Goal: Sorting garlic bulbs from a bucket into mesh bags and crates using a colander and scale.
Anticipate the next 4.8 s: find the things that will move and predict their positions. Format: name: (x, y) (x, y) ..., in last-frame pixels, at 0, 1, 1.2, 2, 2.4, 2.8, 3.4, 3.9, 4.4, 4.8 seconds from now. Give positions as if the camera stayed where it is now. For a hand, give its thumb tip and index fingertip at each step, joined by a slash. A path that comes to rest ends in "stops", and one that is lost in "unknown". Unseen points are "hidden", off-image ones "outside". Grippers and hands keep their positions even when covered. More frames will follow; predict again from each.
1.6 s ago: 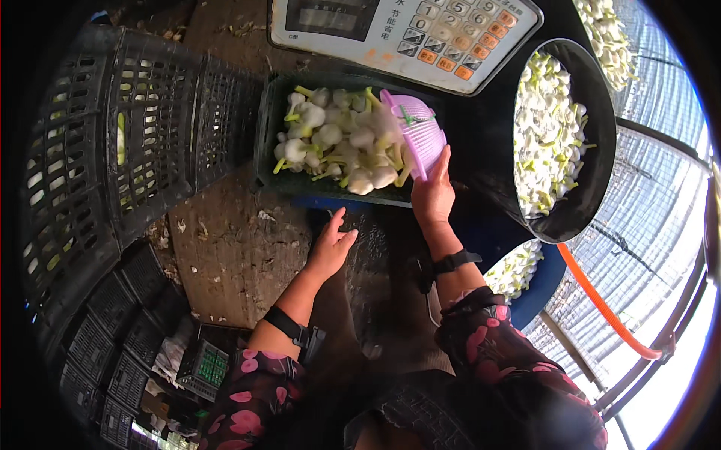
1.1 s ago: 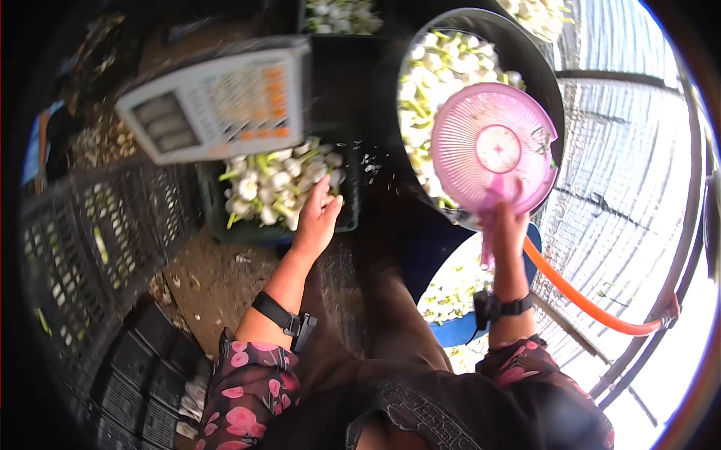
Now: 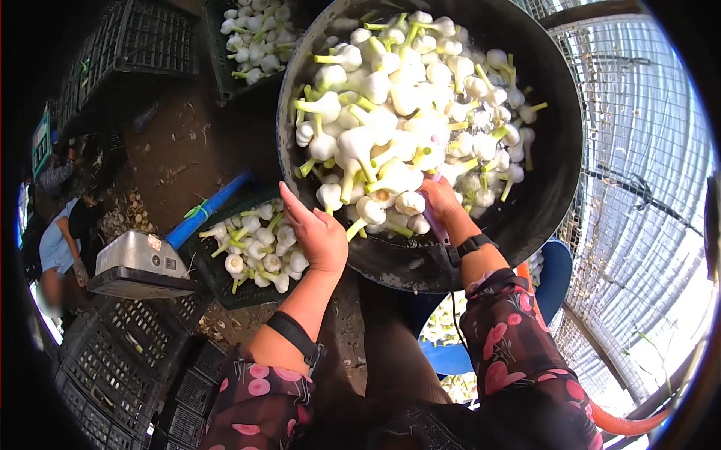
pink plastic colander: (429, 193) (454, 154) (446, 180) (270, 241) (347, 237) (359, 264) (488, 149) (436, 149) (457, 140) (461, 208)
scoopful of garlic bulbs: (383, 163) (453, 167) (440, 196) (239, 258) hidden hidden hidden hidden hidden hidden
scoopful of garlic bulbs: hidden hidden hidden hidden hidden hidden hidden (412, 134) (439, 134) (438, 204)
left hand: (317, 211)/(279, 185) (306, 318)/(296, 295) (296, 327)/(287, 303) (244, 299)/(235, 280) (250, 307)/(244, 293) (267, 329)/(263, 315) (293, 370)/(288, 358) (292, 378)/(286, 366) (285, 365)/(279, 353) (277, 356)/(274, 344)
right hand: (415, 181)/(411, 169) (463, 216)/(453, 208) (458, 250)/(446, 244) (283, 288)/(279, 269) (349, 291)/(370, 275) (361, 318)/(366, 309) (484, 178)/(500, 177) (445, 176)/(442, 180) (469, 193)/(462, 197) (465, 283)/(463, 270)

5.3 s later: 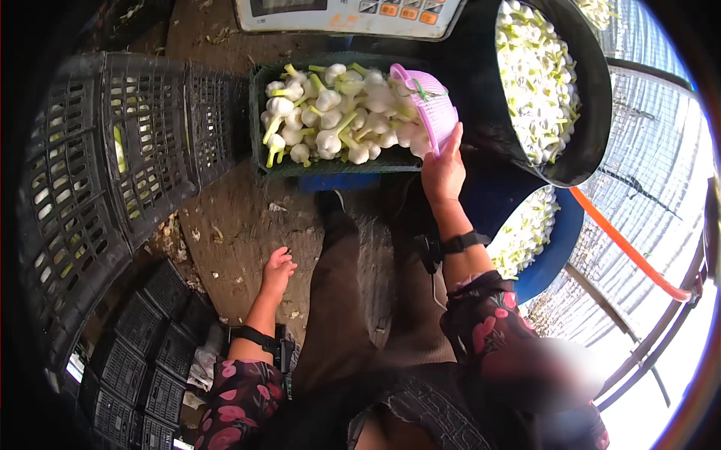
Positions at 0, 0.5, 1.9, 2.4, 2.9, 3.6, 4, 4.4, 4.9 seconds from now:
pink plastic colander: (427, 109) (488, 131) (537, 276) (507, 267) stops
handful of garlic bulbs: hidden hidden hidden hidden hidden (527, 102) (410, 102) hidden hidden
left hand: (289, 262)/(286, 247) (292, 263)/(290, 249) (282, 264)/(280, 251) (307, 238)/(305, 226) (322, 269)/(317, 258) (321, 268)/(318, 257) (311, 268)/(310, 257) (304, 275)/(301, 264) (295, 238)/(293, 226)
right hand: (439, 153)/(468, 126) (489, 180)/(502, 169) (524, 292)/(518, 289) (523, 238)/(523, 242) (460, 103)/(483, 85) (533, 111)/(535, 113) (424, 120)/(426, 119) (407, 207)/(411, 199) (443, 239)/(444, 233)

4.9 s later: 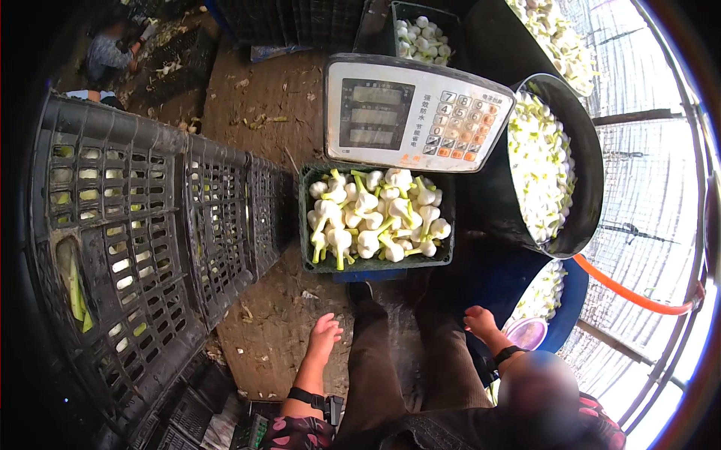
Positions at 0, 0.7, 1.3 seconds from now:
left hand: (335, 326)/(332, 315) (333, 346)/(332, 335) (400, 346)/(396, 323)
right hand: (466, 320)/(467, 315) (506, 320)/(504, 322) (504, 313)/(504, 316)

